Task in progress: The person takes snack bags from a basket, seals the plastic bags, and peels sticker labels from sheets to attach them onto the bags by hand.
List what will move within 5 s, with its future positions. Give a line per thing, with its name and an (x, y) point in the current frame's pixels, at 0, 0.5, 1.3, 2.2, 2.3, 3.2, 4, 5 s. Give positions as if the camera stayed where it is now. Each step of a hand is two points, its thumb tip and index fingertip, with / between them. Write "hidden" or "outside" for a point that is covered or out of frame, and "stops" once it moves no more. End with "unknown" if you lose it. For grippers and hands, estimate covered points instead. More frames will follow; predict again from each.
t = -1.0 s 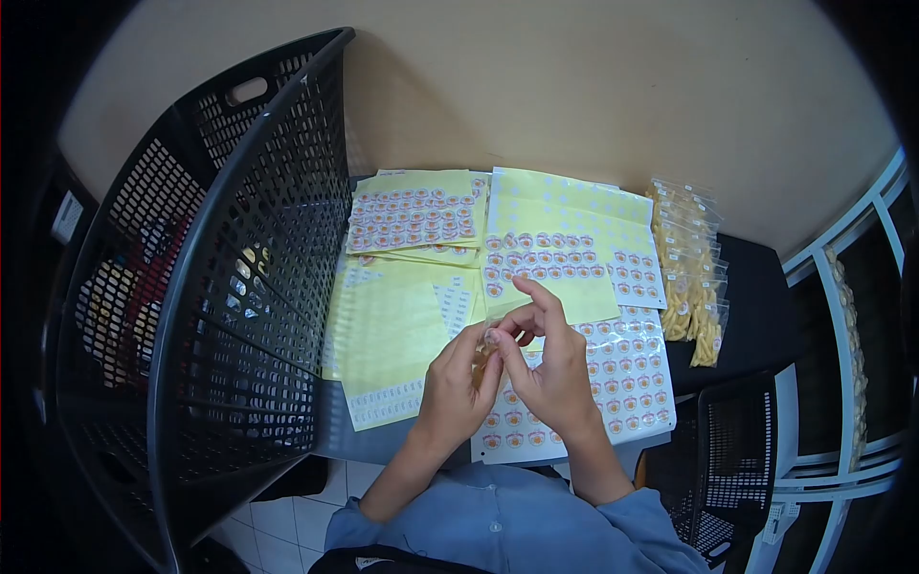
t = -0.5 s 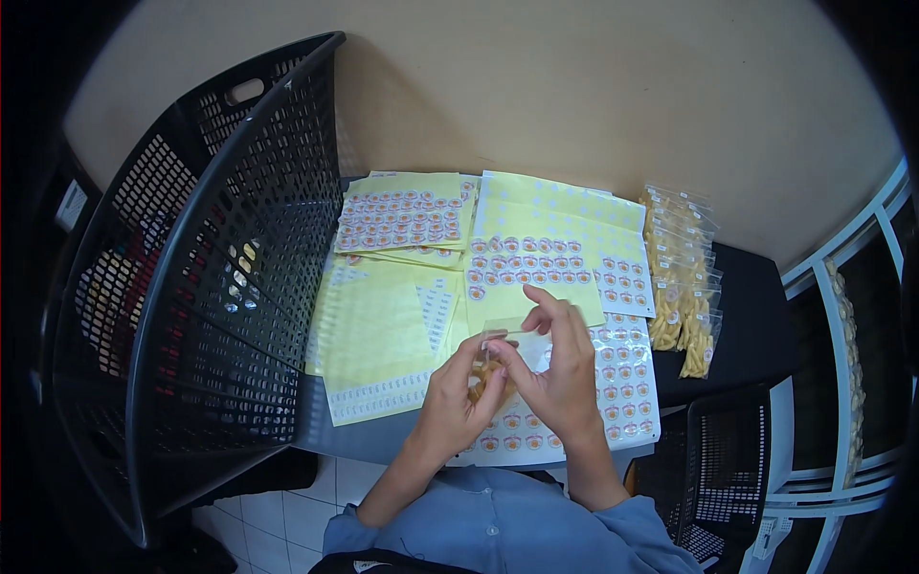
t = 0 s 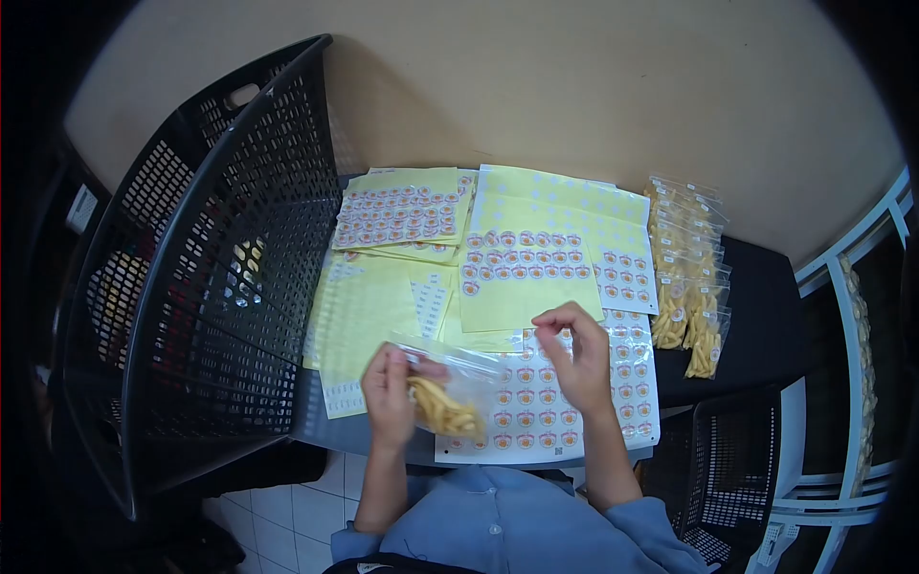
clear zip bag of yellow snack sticks: (444, 393) (402, 298) (408, 311) (425, 315) (425, 314) (427, 312) stops
half-used yellow sticker sheet: (528, 280) (528, 280) (525, 273) (524, 269) (523, 269) (519, 272) (515, 264) (523, 259)
left hand: (398, 351)/(423, 354) (409, 260)/(408, 269) (418, 264)/(416, 278) (431, 263)/(432, 282) stops
right hand: (525, 341)/(536, 319) (466, 293)/(473, 262) (489, 283)/(490, 259) (470, 286)/(472, 268) (470, 286)/(472, 269) (471, 283)/(469, 273) (474, 286)/(474, 280) (486, 297)/(484, 294)

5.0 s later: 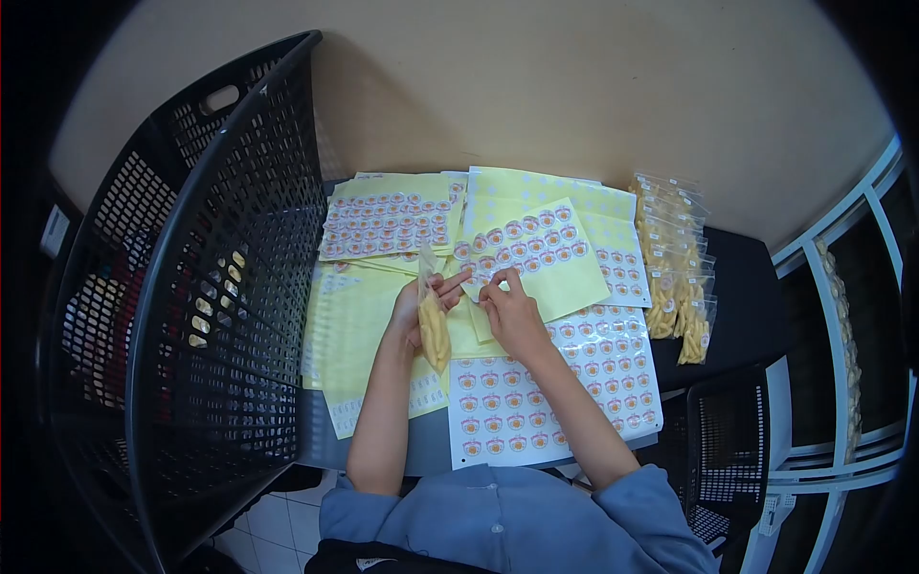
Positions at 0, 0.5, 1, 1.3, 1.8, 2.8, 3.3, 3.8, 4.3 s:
clear zip bag of yellow snack sticks: (432, 316) (433, 316) (445, 319) (461, 305) (484, 295) (485, 314) (487, 315) (508, 310) (514, 314)
half-used yellow sticker sheet: (531, 264) (531, 266) (547, 298) stops
round pink and orange sticker label: (481, 298) (486, 303) (501, 309) (474, 331) (533, 321) (502, 320) (501, 323) (516, 327) (513, 328)
left hand: (433, 272)/(435, 286) (433, 273)/(435, 286) (441, 277)/(459, 285) (423, 262)/(445, 276) (481, 315)/(478, 288) (502, 347)/(483, 299) (509, 352)/(495, 308) (518, 356)/(503, 308) (519, 366)/(502, 307)
right hand: (490, 302)/(488, 299) (491, 310)/(492, 306) (492, 311)/(510, 271) (468, 337)/(531, 274) (521, 313)/(583, 274) (513, 314)/(518, 304) (511, 320)/(516, 304) (523, 334)/(523, 298) (528, 343)/(515, 308)

